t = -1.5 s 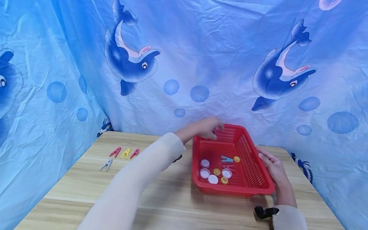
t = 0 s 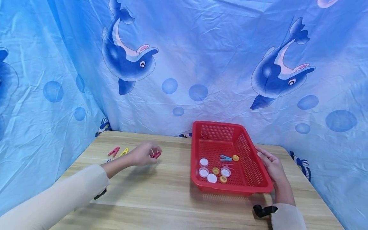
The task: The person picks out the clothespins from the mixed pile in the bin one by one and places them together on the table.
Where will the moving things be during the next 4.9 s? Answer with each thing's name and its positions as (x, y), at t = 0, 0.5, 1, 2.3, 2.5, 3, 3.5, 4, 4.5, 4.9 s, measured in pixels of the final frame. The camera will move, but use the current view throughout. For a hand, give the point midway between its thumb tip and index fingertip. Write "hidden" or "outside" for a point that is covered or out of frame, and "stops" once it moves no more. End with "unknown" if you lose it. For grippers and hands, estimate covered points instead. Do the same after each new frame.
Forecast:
red clothespin: (156, 155) (136, 162) (119, 163) (119, 165) stops
left hand: (155, 158) (134, 165) (118, 166) (117, 168) (117, 166) (131, 150) (158, 145) (185, 144) (205, 147) (217, 157)

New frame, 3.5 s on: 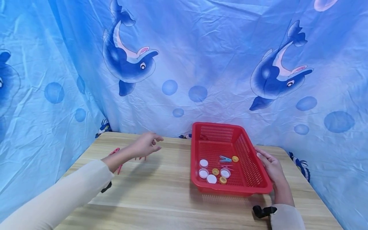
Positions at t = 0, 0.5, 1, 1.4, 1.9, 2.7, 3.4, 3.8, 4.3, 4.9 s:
pink-red clothespin: (227, 167) (227, 167) (227, 167) (227, 167) (227, 167) (226, 168) (222, 163) stops
left hand: (158, 145) (185, 144) (205, 148) (217, 158) (223, 166) (225, 174) (220, 165) (218, 167) stops

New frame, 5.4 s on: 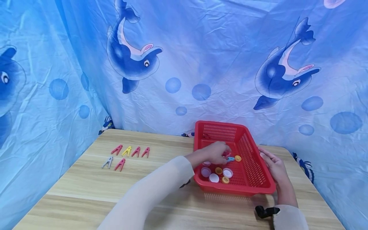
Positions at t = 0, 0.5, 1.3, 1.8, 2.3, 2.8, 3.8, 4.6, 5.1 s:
pink-red clothespin: (226, 155) (218, 144) (187, 138) (163, 144) (145, 154) (134, 158) (133, 162) hidden hidden
left hand: (227, 159) (218, 148) (186, 143) (162, 147) (142, 156) (132, 161) (131, 165) (152, 150) (175, 140)

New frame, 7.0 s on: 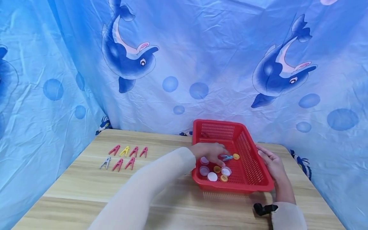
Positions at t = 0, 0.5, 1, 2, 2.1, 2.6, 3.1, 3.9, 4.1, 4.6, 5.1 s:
light blue clothespin: (227, 157) (228, 157) (224, 158) (223, 159) (223, 158) (224, 151) (211, 138) (175, 141) (166, 144) (150, 156) (144, 161)
left hand: (225, 164) (225, 168) (220, 165) (220, 164) (221, 163) (222, 155) (208, 142) (171, 145) (163, 147) (147, 158) (142, 164)

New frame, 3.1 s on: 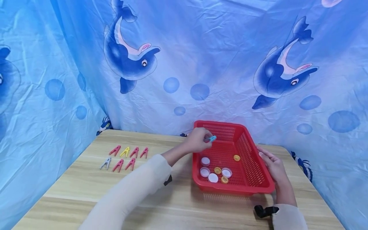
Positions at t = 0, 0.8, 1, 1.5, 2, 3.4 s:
light blue clothespin: (212, 139) (175, 142) (166, 145) (150, 156) (144, 161) (142, 161)
left hand: (209, 143) (172, 145) (164, 148) (148, 159) (143, 164) (142, 163)

